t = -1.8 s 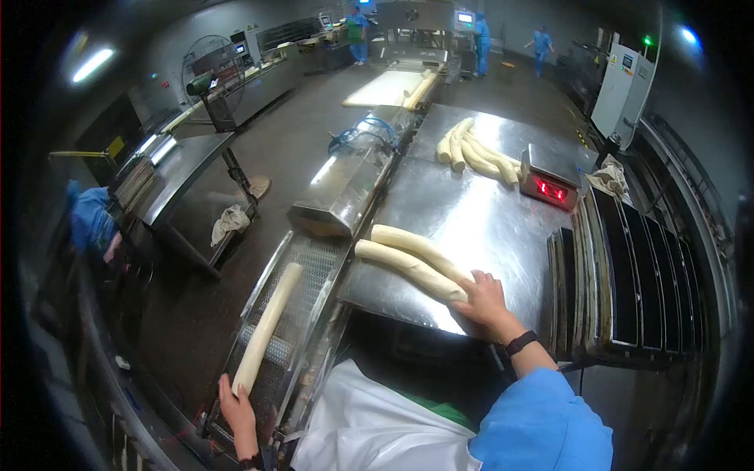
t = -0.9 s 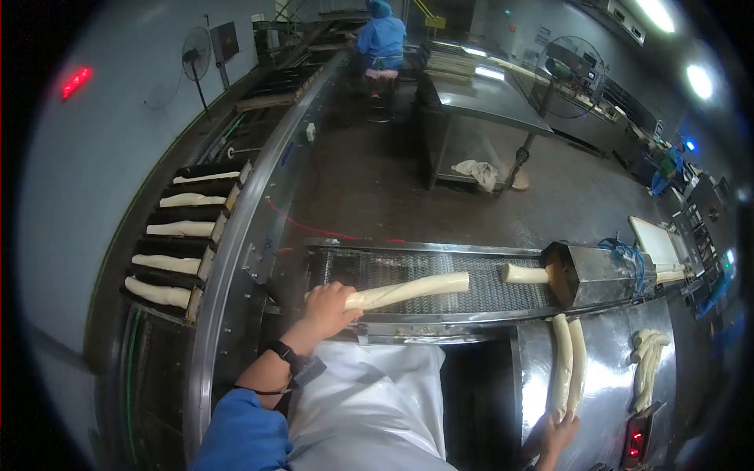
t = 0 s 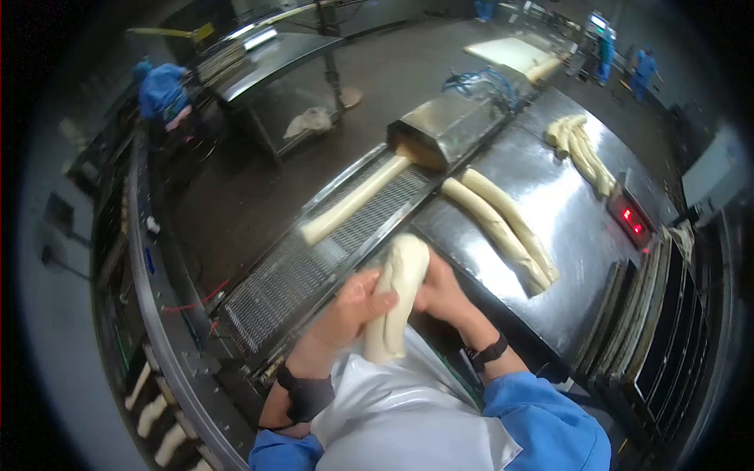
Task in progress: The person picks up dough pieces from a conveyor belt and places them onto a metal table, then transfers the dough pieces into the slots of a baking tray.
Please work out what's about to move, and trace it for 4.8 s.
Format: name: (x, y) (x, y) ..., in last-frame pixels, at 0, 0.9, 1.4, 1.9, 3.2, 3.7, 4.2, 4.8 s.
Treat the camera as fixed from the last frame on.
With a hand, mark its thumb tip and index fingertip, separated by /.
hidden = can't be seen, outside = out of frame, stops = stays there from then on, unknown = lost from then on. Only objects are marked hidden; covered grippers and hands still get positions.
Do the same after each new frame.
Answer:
pale dough log: (514, 218) (514, 218) (514, 218) (514, 218) (514, 218) (514, 218) (514, 218) (494, 200)
pale dough log: (497, 231) (497, 231) (497, 231) (497, 231) (497, 231) (497, 231) (497, 231) (479, 208)
pale dough log: (401, 283) (486, 219) (480, 220) (480, 220) (480, 220) (480, 220) (480, 220) (470, 218)
pale dough log: (356, 198) (323, 233) (301, 266) (269, 294) (124, 442) stops
pale dough log: hidden hidden (376, 178) (376, 178) (376, 178) (256, 293) (240, 347) outside
left hand: (395, 296)/(408, 276) (289, 291)/(273, 270) (283, 325)/(271, 299) (254, 352)/(236, 337) (144, 353)/(144, 346) (286, 288)/(275, 271) (269, 338)/(257, 330) (150, 454)/(142, 434)
right hand: (397, 285)/(402, 258) (519, 230)/(547, 216) (520, 264)/(539, 234) (511, 284)/(517, 254) (499, 263)/(519, 237) (506, 268)/(514, 237) (501, 268)/(510, 241) (492, 261)/(503, 238)

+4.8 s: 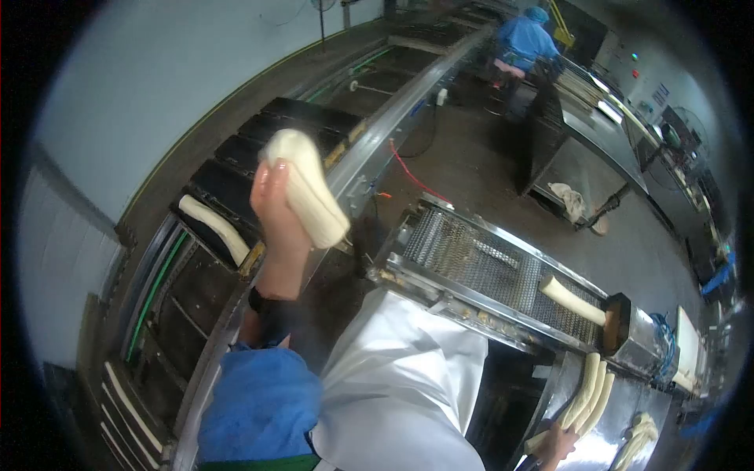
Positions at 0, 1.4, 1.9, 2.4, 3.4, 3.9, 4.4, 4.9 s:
pale dough log: (601, 403) (226, 214) (196, 241) (139, 233) (161, 305) (148, 333) hidden hidden
pale dough log: (593, 396) (116, 320) (116, 320) (116, 320) (116, 320) (116, 320) hidden hidden
pale dough log: (583, 393) (173, 250) (114, 348) (114, 348) (114, 348) (114, 348) hidden hidden
pale dough log: (304, 183) (112, 371) (112, 371) (112, 371) (112, 371) (112, 371) hidden hidden
pale dough log: (574, 301) (515, 270) (541, 260) (593, 356) (594, 375) (594, 384) stops
pale dough log: hidden (537, 305) (537, 305) (537, 305) (498, 286) (498, 260) (584, 404) (604, 418)
left hand: (276, 163)/(295, 147) (209, 252)/(203, 242) (239, 286)/(225, 246) (119, 214)/(116, 214) (168, 315)/(159, 302) (201, 282)/(193, 263) (332, 228)/(344, 217) (340, 231)/(347, 220)
right hand: (556, 426)/(571, 424) (459, 259)/(467, 232) (559, 252)/(548, 245) (584, 377)/(596, 374) (482, 261)/(488, 238) (505, 251)/(512, 245) (555, 453)/(563, 458) (577, 447)/(595, 456)

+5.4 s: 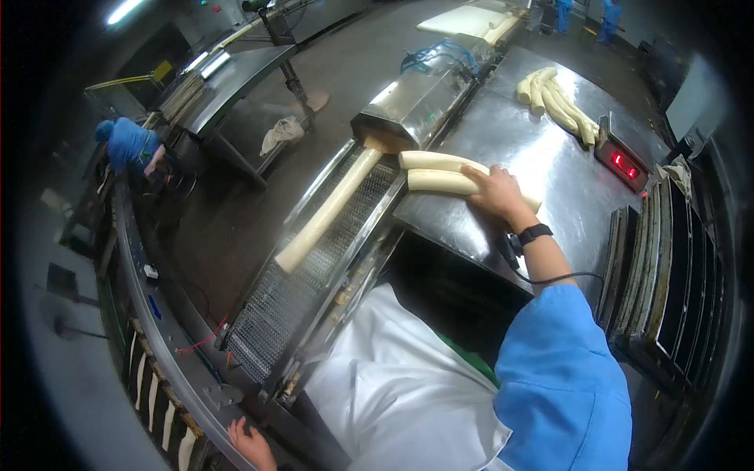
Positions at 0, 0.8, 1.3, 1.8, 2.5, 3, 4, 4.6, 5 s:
pale dough log: (465, 185) (517, 222) (503, 195) stops
pale dough log: (329, 210) (299, 255) (284, 284) (304, 324) (506, 215) (473, 197) stops
pale dough log: hidden hidden (374, 167) (374, 167) (374, 167) (306, 235) (236, 346) (110, 401) (122, 435)
left hand: (252, 431)/(245, 422) (271, 317)/(251, 302) (279, 338)/(258, 329) (314, 338)/(315, 330) (306, 267)/(299, 246) (297, 284)/(282, 270) (261, 329)/(280, 324) (116, 355)/(117, 344) (168, 319)/(170, 314)
right hand: (474, 200)/(468, 169) (476, 212)/(479, 198) (524, 234)/(547, 204) (434, 277)/(433, 247) (549, 268)/(584, 240) (544, 237)/(573, 220) (517, 252)/(520, 215) (516, 246)/(522, 217) (489, 251)/(515, 216)

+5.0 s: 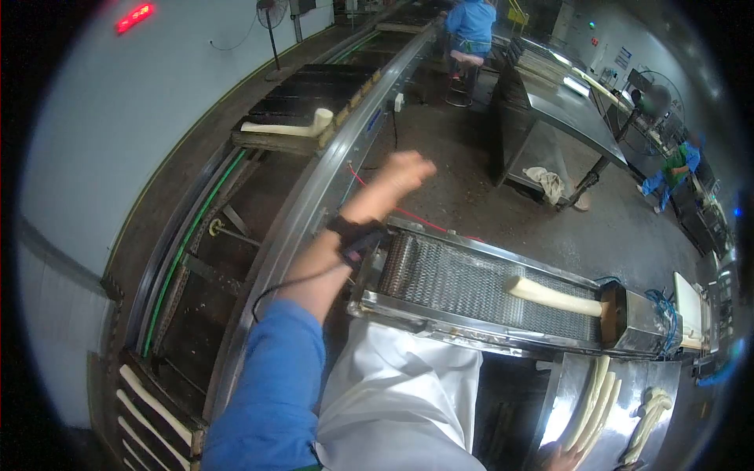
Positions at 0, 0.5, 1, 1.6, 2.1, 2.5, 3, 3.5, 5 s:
pale dough log: (596, 411) (596, 411) (596, 411) (596, 406) (560, 299) (217, 184) (217, 221) (217, 221) (163, 346)
pale dough log: (588, 402) (588, 402) (588, 402) (586, 394) (521, 317) (185, 210) (185, 251) (171, 285) (134, 384)
pale dough log: (289, 127) (289, 127) (289, 127) (215, 222) (192, 258) (138, 438) stops
pale dough log: (557, 298) (535, 299) (502, 262) (233, 185) (233, 185) (233, 185) (146, 284) (139, 416) (139, 416)
pale dough log: hidden hidden (592, 314) (592, 314) (592, 314) (592, 314) (520, 298) (464, 240) (149, 329)
left hand: (429, 168)/(426, 166) (503, 305)/(510, 293) (491, 242)/(496, 246) (228, 190)/(220, 199) (199, 234)/(191, 231) (202, 248)/(199, 238) (194, 266)/(182, 253) (201, 271)/(186, 270) (182, 355)/(183, 349)
right hand: (561, 439)/(586, 442) (560, 440)/(587, 444) (563, 436)/(586, 434) (565, 416)/(580, 415) (606, 293)/(590, 289) (340, 177)/(340, 107) (476, 287)/(484, 264) (519, 179)/(517, 161) (507, 290)/(507, 266)

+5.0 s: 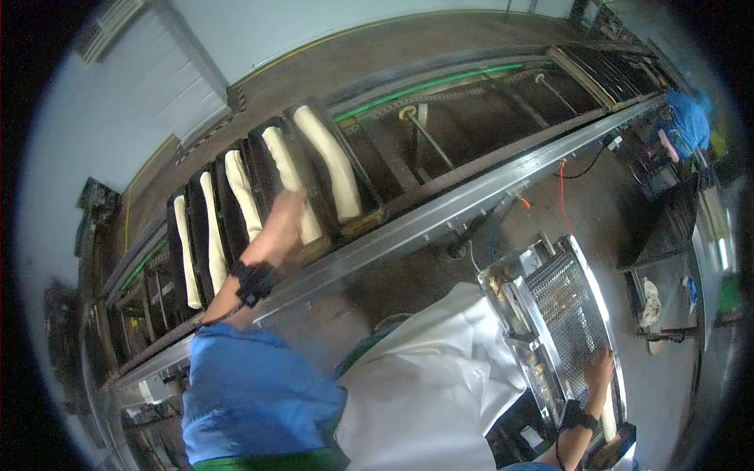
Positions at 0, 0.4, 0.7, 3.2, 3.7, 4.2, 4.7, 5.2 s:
pale dough log: (290, 179) (305, 175) (337, 142) hidden hidden hidden hidden hidden
pale dough log: (606, 406) (603, 386) (651, 329) hidden hidden hidden outside outside
pale dough log: hidden hidden hidden (602, 465) (603, 454) (603, 417) hidden hidden
left hand: (300, 200)/(302, 195) (333, 188)/(336, 183) (343, 117)/(345, 118) (603, 376)/(624, 357) (581, 373)/(595, 353) (573, 333)/(588, 310) (557, 459)/(550, 455) (720, 295)/(709, 276)
right hand: (591, 362)/(604, 344) (593, 358)/(604, 346) (684, 321)/(690, 302) unknown

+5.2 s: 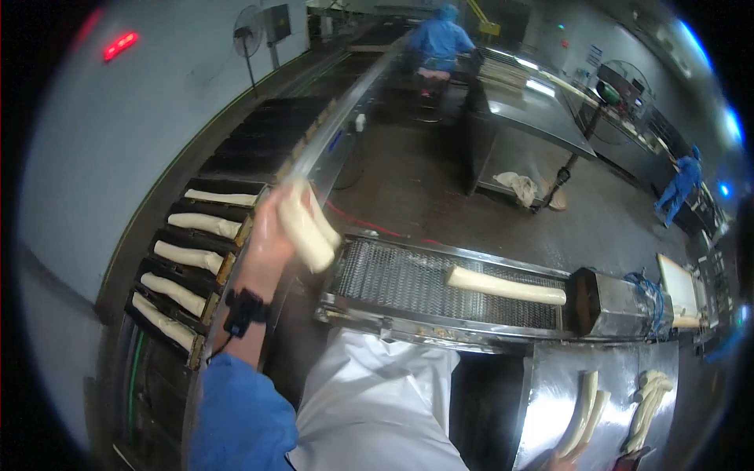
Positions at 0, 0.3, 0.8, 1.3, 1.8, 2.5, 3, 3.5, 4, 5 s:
pale dough log: (584, 414) (578, 412) (567, 409) (564, 401) (548, 398) (322, 221) (223, 253) stops
pale dough log: (595, 422) (588, 424) (577, 427) (574, 421) (559, 418) (330, 199) (245, 231) (233, 253) (228, 275) (203, 287)
pale dough log: (304, 221) (262, 210) (219, 198) (219, 198) (219, 198) (219, 198) (219, 198) (219, 198) (219, 198) hidden
pale dough log: (507, 287) (507, 287) (464, 274) (409, 268) (298, 189) (220, 238) (210, 270) (205, 291) stops
pale dough log: hidden hidden (522, 277) (522, 277) (522, 277) (522, 277) (522, 277) (373, 229) (237, 252) hidden

